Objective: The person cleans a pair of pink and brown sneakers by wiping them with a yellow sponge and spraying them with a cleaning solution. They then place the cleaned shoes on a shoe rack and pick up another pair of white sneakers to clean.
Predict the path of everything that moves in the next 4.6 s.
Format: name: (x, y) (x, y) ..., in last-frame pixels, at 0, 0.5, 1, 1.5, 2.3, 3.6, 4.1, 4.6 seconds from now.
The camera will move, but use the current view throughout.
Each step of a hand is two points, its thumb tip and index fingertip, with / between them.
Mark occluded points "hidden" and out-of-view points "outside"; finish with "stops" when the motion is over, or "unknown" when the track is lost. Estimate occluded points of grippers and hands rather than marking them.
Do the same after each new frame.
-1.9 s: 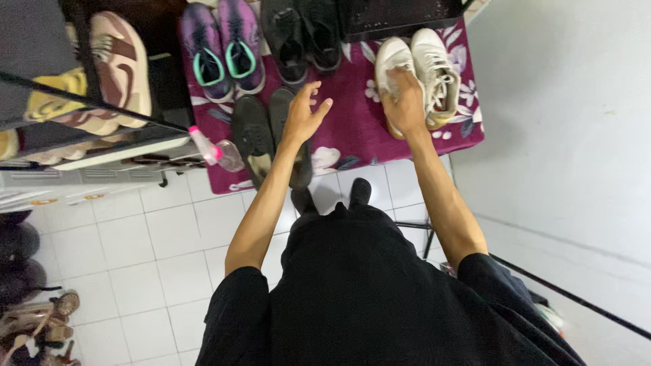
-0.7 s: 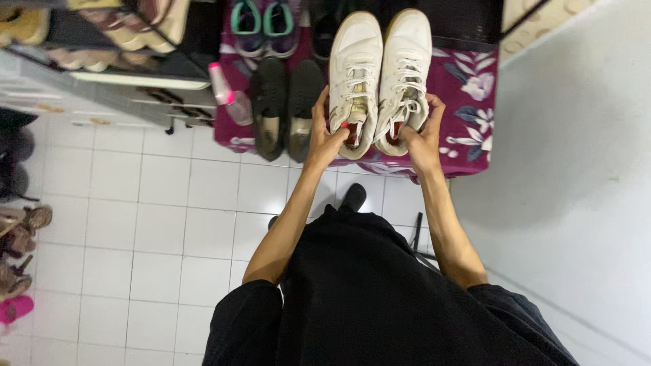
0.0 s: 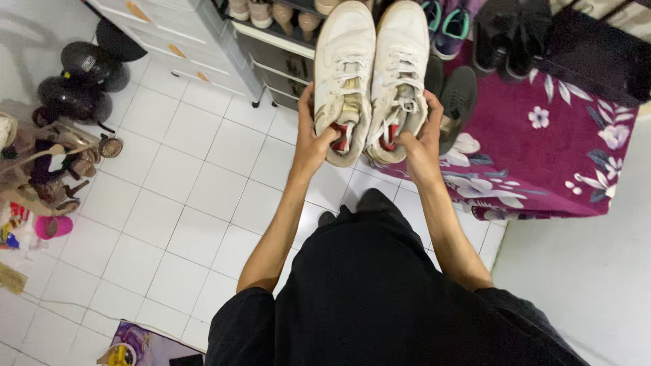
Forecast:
white sneaker with gum sole: (344, 81) outside outside outside outside stops
white sneaker with gum sole: (398, 81) outside outside outside outside outside outside outside
clear spray bottle with pink nozzle: (407, 74) (407, 74) (407, 74) (407, 74) (407, 74) (393, 75) (357, 58) (360, 14)
left hand: (335, 133)/(315, 82) (269, 45)/outside outside outside (326, 23)/(335, 5) (404, 84)/(406, 75) unknown
right hand: (401, 136)/(425, 90) (346, 48)/outside outside outside (358, 54)/(366, 45) (375, 87)/(400, 52) (355, 56)/(364, 32) outside

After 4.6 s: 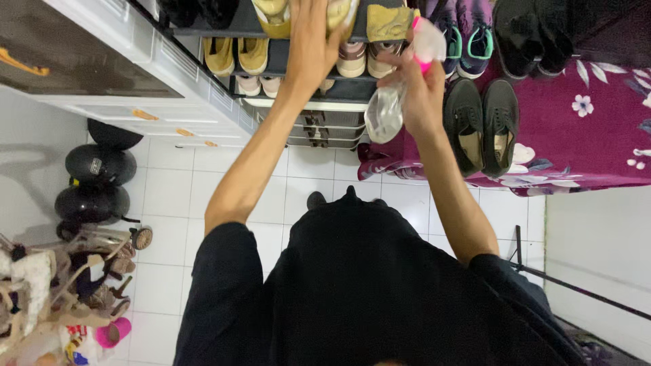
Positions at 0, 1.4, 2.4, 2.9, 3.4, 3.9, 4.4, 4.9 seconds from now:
white sneaker with gum sole: (341, 16) (359, 60) (376, 60) (349, 80) (375, 75) (372, 59) (358, 56) (365, 76)
clear spray bottle with pink nozzle: (405, 81) (433, 83) (417, 116) (402, 129) (440, 77) (420, 122) (428, 147) (417, 131)
left hand: (344, 30)/(332, 2) (353, 106)/(320, 51) (365, 104)/(339, 66) (316, 101)/(349, 91) (359, 95)/(340, 59) (357, 72)/(335, 34) (329, 57)/(319, 31) (339, 88)/(348, 70)
right hand: (408, 56)/(397, 49) (403, 80)/(408, 69) (397, 106)/(406, 95) (381, 125)/(388, 103) (405, 76)/(417, 68) (390, 132)/(404, 127) (406, 138)/(411, 132) (397, 121)/(403, 92)

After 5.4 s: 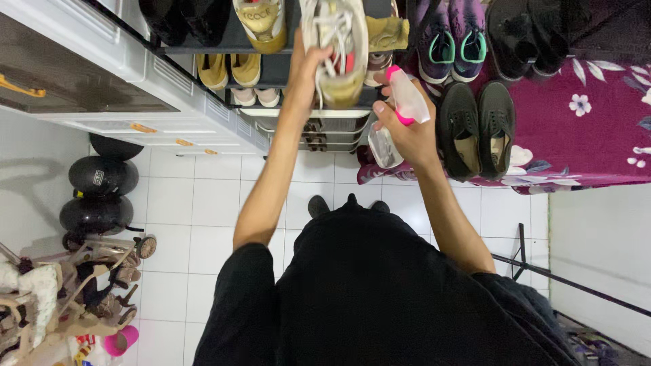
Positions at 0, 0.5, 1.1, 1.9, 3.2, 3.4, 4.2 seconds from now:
white sneaker with gum sole: (260, 22) (260, 22) (260, 22) (260, 22) outside outside (263, 7)
white sneaker with gum sole: (336, 46) (335, 20) (319, 42) (319, 42) outside (321, 0) (316, 6)
clear spray bottle with pink nozzle: (398, 118) (406, 115) (436, 108) stops
left hand: (326, 50)/(318, 15) outside (411, 125)/(409, 97) (414, 123)/(407, 96) (288, 24)/outside (285, 30)/outside (351, 65)/(343, 31)
right hand: (378, 107)/(385, 82) (395, 102)/(398, 89) (428, 84)/(438, 80) (432, 119)/(466, 99) (304, 25)/outside (308, 29)/outside (366, 64)/(378, 26)

